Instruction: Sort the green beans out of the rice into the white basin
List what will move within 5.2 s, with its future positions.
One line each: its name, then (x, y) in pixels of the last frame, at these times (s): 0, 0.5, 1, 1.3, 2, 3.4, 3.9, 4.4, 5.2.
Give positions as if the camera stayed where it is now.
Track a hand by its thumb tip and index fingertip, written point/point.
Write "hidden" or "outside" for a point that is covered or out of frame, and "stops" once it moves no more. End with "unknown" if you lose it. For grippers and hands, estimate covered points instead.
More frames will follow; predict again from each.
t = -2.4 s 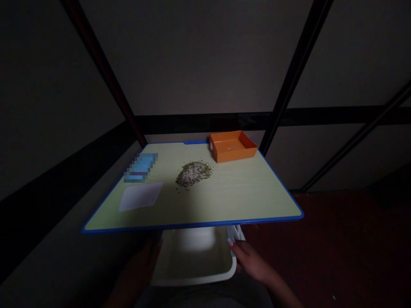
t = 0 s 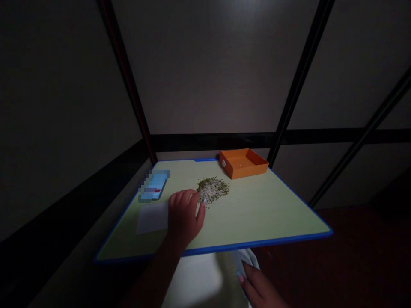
white plastic scraper: (155, 217) (155, 217) (155, 218) (159, 221) (180, 234) (201, 195) (207, 187) (228, 175) (229, 176)
left hand: (204, 200)/(200, 194) (200, 203)/(198, 194) (173, 186)/(175, 186) (153, 186)/(177, 187) (167, 183)/(173, 185) (182, 191)/(186, 189) (188, 197)/(187, 188) (196, 205)/(195, 192) (202, 222)/(192, 195)
right hand: (239, 274)/(233, 261) (230, 283)/(227, 279) (186, 234)/(177, 217) (171, 255)/(163, 225) (185, 272)/(179, 230) (219, 168)/(206, 185) (211, 180)/(215, 181) (234, 162)/(238, 170) (232, 169)/(233, 173)

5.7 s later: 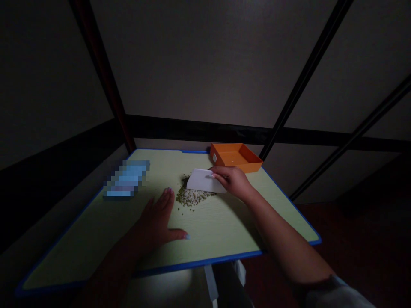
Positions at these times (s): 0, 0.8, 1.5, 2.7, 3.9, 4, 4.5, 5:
white plastic scraper: (205, 181) (194, 184) (183, 194) (205, 169) (194, 164) (192, 163) (171, 170) (165, 181)
pile of rice and green beans: (195, 193) (192, 197) (188, 204) (191, 198) (189, 197) (189, 197) (188, 198) (186, 202)
left hand: (184, 233)/(176, 193) (181, 224)/(168, 188) (180, 231)/(165, 191) (181, 231)/(166, 192) (183, 231)/(166, 191) (183, 231)/(165, 191) (181, 229)/(160, 190) (182, 227)/(155, 192)
right hand: (210, 175)/(206, 173) (198, 179)/(196, 177) (187, 189)/(186, 186) (209, 169)/(211, 170) (197, 161)/(199, 160) (195, 161)/(196, 160) (174, 168)/(176, 169) (171, 179)/(171, 181)

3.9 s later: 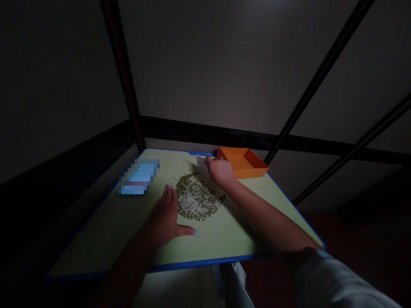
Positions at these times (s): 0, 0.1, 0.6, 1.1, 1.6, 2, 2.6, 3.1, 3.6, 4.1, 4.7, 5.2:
white plastic scraper: (204, 166) (201, 165) (181, 170) (177, 181) (181, 174) (218, 172) (215, 187) (211, 172) (245, 195) (255, 278) (228, 303) (256, 263)
left hand: (192, 230)/(176, 190) (192, 230)/(175, 190) (190, 227)/(170, 189) (191, 225)/(166, 191) (189, 224)/(165, 192) (189, 223)/(166, 191) (191, 223)/(167, 190) (190, 207)/(167, 187) (186, 198)/(168, 184) (190, 193)/(173, 182) (190, 193)/(180, 182) (182, 189)/(173, 178)
right hand: (207, 163)/(208, 162) (205, 162)/(205, 162) (185, 169)/(186, 170) (183, 179)/(182, 180) (189, 171)/(188, 172) (223, 171)/(224, 170) (218, 186)/(217, 186) (216, 171)/(217, 171) (255, 185)/(253, 181) (262, 248)/(268, 261) (248, 276)/(248, 288) (273, 247)/(267, 247)

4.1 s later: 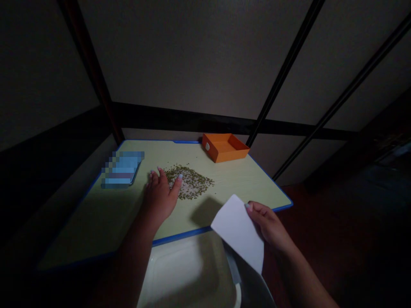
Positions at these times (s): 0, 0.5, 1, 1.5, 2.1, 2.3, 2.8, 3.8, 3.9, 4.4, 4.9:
white plastic scraper: (241, 232) (221, 257) (241, 222) (233, 174) (213, 182) (205, 183) (197, 184) (234, 189) (232, 192) (223, 206) (221, 203)
pile of rice and green beans: (189, 182) (189, 182) (189, 182) (189, 182) (186, 183) (184, 185) stops
left hand: (178, 177)/(160, 170) (178, 178)/(167, 169) (170, 176)/(160, 167) unknown
right hand: (245, 208)/(250, 219) (236, 233)/(236, 243) (253, 207)/(250, 209) (236, 163)/(235, 164) (219, 170)/(216, 169) (210, 171)/(208, 170) (202, 171)/(200, 171) (234, 175)/(235, 179) (232, 178)/(233, 182) (224, 193)/(223, 198) (222, 190)/(222, 195)

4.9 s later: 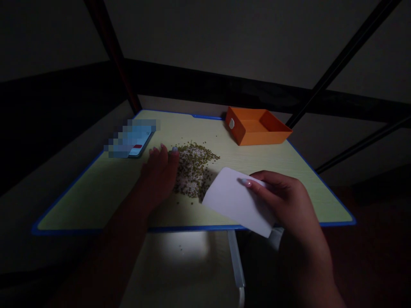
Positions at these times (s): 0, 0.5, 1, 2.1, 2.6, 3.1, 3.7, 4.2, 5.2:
white plastic scraper: (238, 199) (239, 194) (243, 192) (242, 201) (243, 200) (240, 200) (240, 196) (239, 197) (239, 199)
left hand: (174, 165)/(174, 151) (172, 165)/(172, 146) (172, 166)/(173, 149) (170, 165)/(170, 146) stops
right hand: (244, 183)/(241, 189) (245, 178)/(243, 183) (249, 177)/(248, 181) (247, 185)/(246, 192) (248, 183)/(247, 190) (244, 184)/(242, 190) (244, 179)/(245, 185) (243, 181)/(243, 186) (242, 183)/(241, 189)

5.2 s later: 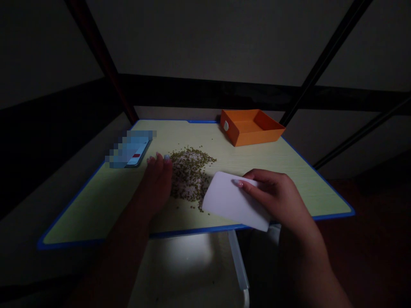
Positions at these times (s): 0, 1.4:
white plastic scraper: (236, 199) (226, 209)
right hand: (237, 184)/(238, 189) (225, 192)/(228, 198)

